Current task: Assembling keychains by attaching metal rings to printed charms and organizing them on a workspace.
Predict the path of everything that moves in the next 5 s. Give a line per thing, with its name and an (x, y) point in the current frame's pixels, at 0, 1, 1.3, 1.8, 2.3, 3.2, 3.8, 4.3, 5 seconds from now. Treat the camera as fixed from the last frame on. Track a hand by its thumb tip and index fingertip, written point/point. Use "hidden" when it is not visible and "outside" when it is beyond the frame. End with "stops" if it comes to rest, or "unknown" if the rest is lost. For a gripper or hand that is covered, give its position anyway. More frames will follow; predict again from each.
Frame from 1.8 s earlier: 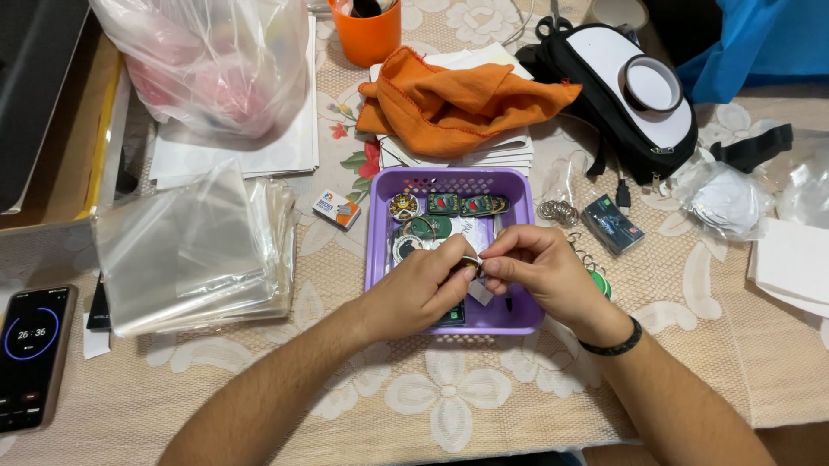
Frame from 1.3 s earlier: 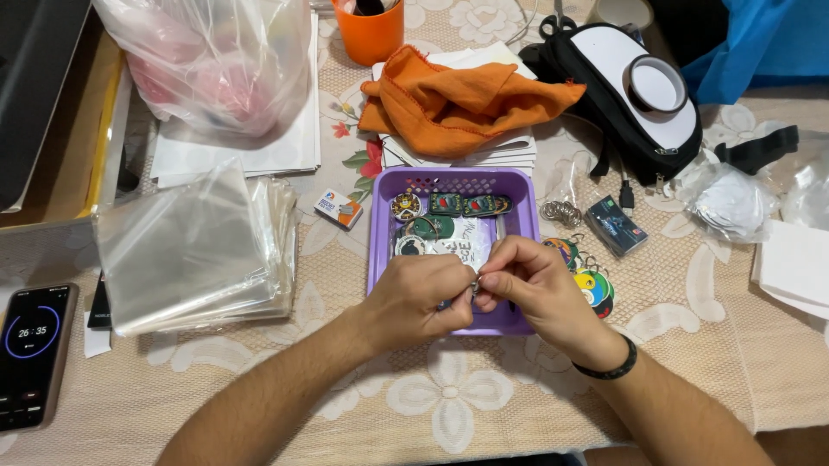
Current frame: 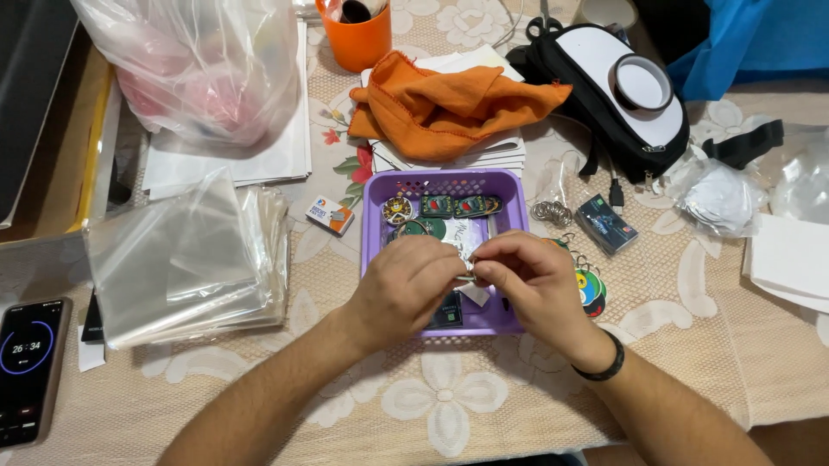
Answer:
round brown printed charm: (462, 276) (453, 276) (450, 276) (548, 263) (574, 282) (571, 270) stops
metal key ring: (470, 265) (473, 273) (469, 276) (532, 233) (559, 254) hidden hidden hidden hidden
small clear bag of metal rings: (552, 203) (552, 203) (552, 203) (552, 203) (552, 203) (564, 177) (446, 269) (448, 272) (451, 257)
left hand: (460, 279)/(466, 261) (471, 287)/(478, 287) (468, 283)/(470, 270) (460, 271)/(465, 262) (449, 256)/(452, 250) (457, 265)/(459, 252) (467, 286)/(471, 240) (463, 284)/(469, 233) (458, 265)/(461, 220)
right hand: (477, 265)/(476, 253) (476, 268)/(472, 268) (476, 265)/(469, 266) (532, 232)/(530, 235) (560, 252)/(557, 243) (571, 161)/(575, 151) (458, 282)/(461, 225) (462, 280)/(451, 234) (470, 271)/(465, 226)

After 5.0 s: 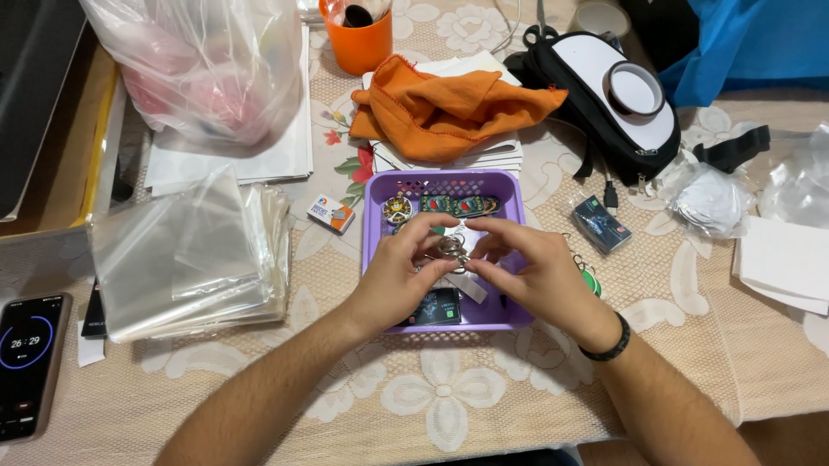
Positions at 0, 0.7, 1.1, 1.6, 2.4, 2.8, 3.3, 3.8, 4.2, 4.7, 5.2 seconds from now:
small clear bag of metal rings: (452, 250) (460, 246) (462, 247) (462, 239) (547, 208) (545, 194) stops
metal key ring: hidden hidden (561, 183) hidden hidden hidden (496, 227) (488, 234) (498, 220) (480, 243) (464, 247)
left hand: (457, 262)/(460, 218) (452, 258)/(452, 223) (446, 257)/(445, 227) (447, 255)/(448, 213) (496, 370)/(519, 299) (454, 318)/(469, 279) (513, 318)/(520, 289) (488, 243)/(489, 237) (443, 207)/(456, 205) (412, 257)/(424, 250) (427, 256)/(430, 246)
right hand: (469, 267)/(464, 223) (484, 260)/(487, 208) (562, 184)/(570, 170) (500, 247)/(489, 214) (558, 206)/(557, 200) (571, 167)/(570, 159) (498, 220)/(494, 211) (489, 239)/(493, 225) (501, 224)/(500, 209) (478, 237)/(482, 229) (465, 243)/(461, 236)

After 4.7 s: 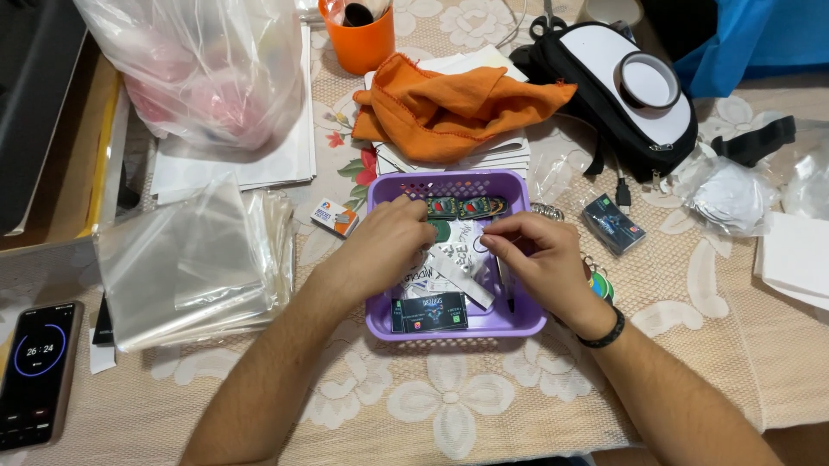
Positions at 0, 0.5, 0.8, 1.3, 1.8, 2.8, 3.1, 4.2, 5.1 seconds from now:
round white charm with dark center: (418, 251) (426, 247) (421, 207) (432, 242) (447, 261) (452, 266) (451, 277) (456, 275) (447, 273)
metal key ring: (481, 245) (462, 251) (443, 213) (461, 247) (468, 267) (467, 270) (464, 280) (473, 270) (471, 273)
left hand: (414, 258)/(425, 251) (427, 258)/(430, 248) (451, 211)/(454, 200) (459, 248)/(461, 253) (462, 274)/(467, 267) (460, 279)/(461, 274) (466, 287)/(458, 283) (467, 276)/(477, 273) (466, 280)/(469, 271)
right hand: (479, 238)/(482, 230) (465, 245)/(461, 238) (451, 203)/(448, 196) (474, 239)/(472, 231) (482, 262)/(477, 257) (479, 273)/(475, 268) (477, 278)/(472, 273) (475, 265)/(471, 253) (476, 268)/(477, 269)

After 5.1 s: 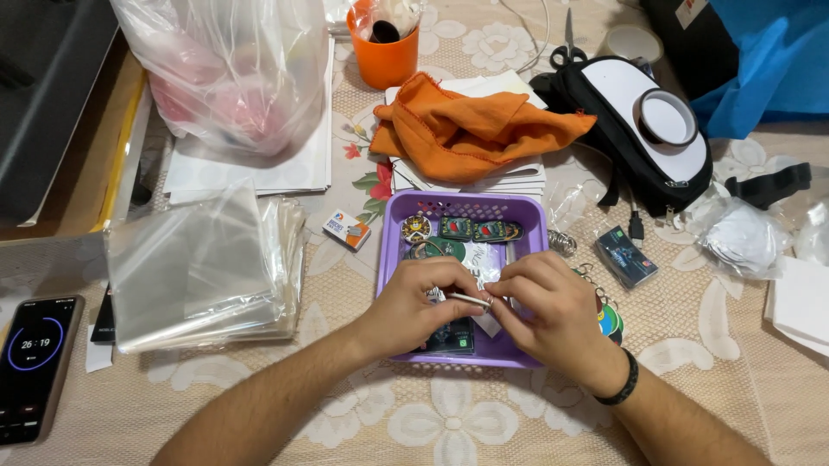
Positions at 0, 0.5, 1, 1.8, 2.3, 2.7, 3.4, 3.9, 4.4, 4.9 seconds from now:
small clear bag of metal rings: (565, 229) (565, 229) (565, 229) (576, 205) (461, 268) (465, 274) (460, 276) (458, 280) (457, 262) (481, 273)
round white charm with dark center: (466, 299) (533, 294) (606, 309) (607, 317) stops
metal key ring: (491, 302) (535, 276) (585, 282) (599, 293) stops
metal key ring: hidden hidden hidden hidden hidden hidden hidden hidden (572, 215) (521, 253)
left hand: (482, 306)/(486, 298) (480, 303)/(487, 300) (473, 298)/(481, 289) (485, 312)/(479, 247) (467, 288)/(476, 247) (479, 304)/(493, 225) (476, 288)/(470, 269) (479, 295)/(481, 269) (461, 283)/(468, 259) (478, 301)/(474, 248)
right hand: (491, 294)/(492, 295) (535, 281)/(536, 284) (571, 277)/(575, 273) (566, 204)/(574, 202) (537, 245)/(507, 248) (496, 275)/(492, 276) (478, 293)/(481, 277) (480, 296)/(492, 282) (577, 228)/(577, 225) (523, 265)/(529, 265)

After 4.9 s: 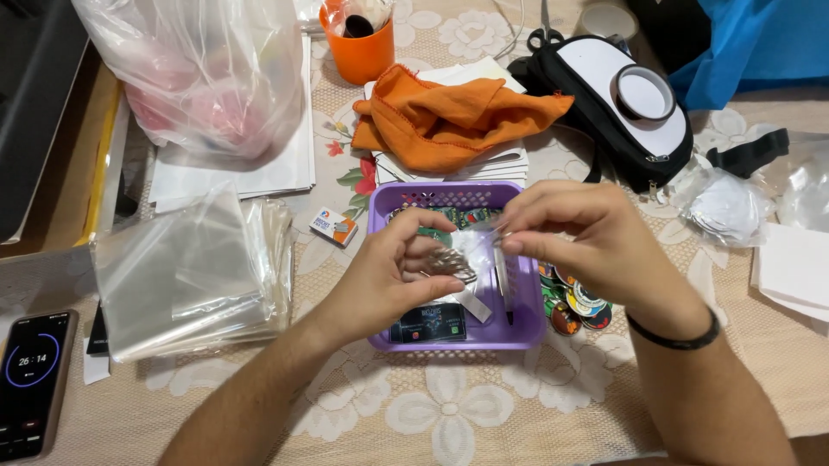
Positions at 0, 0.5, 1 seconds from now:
small clear bag of metal rings: (460, 259) (557, 222) (569, 203)
metal key ring: (500, 237) (477, 247) (456, 256)
left hand: (462, 288)/(456, 236) (443, 264)/(448, 254) (456, 280)/(461, 266)
right hand: (503, 249)/(509, 247) (565, 220)/(576, 223) (458, 257)/(450, 248)

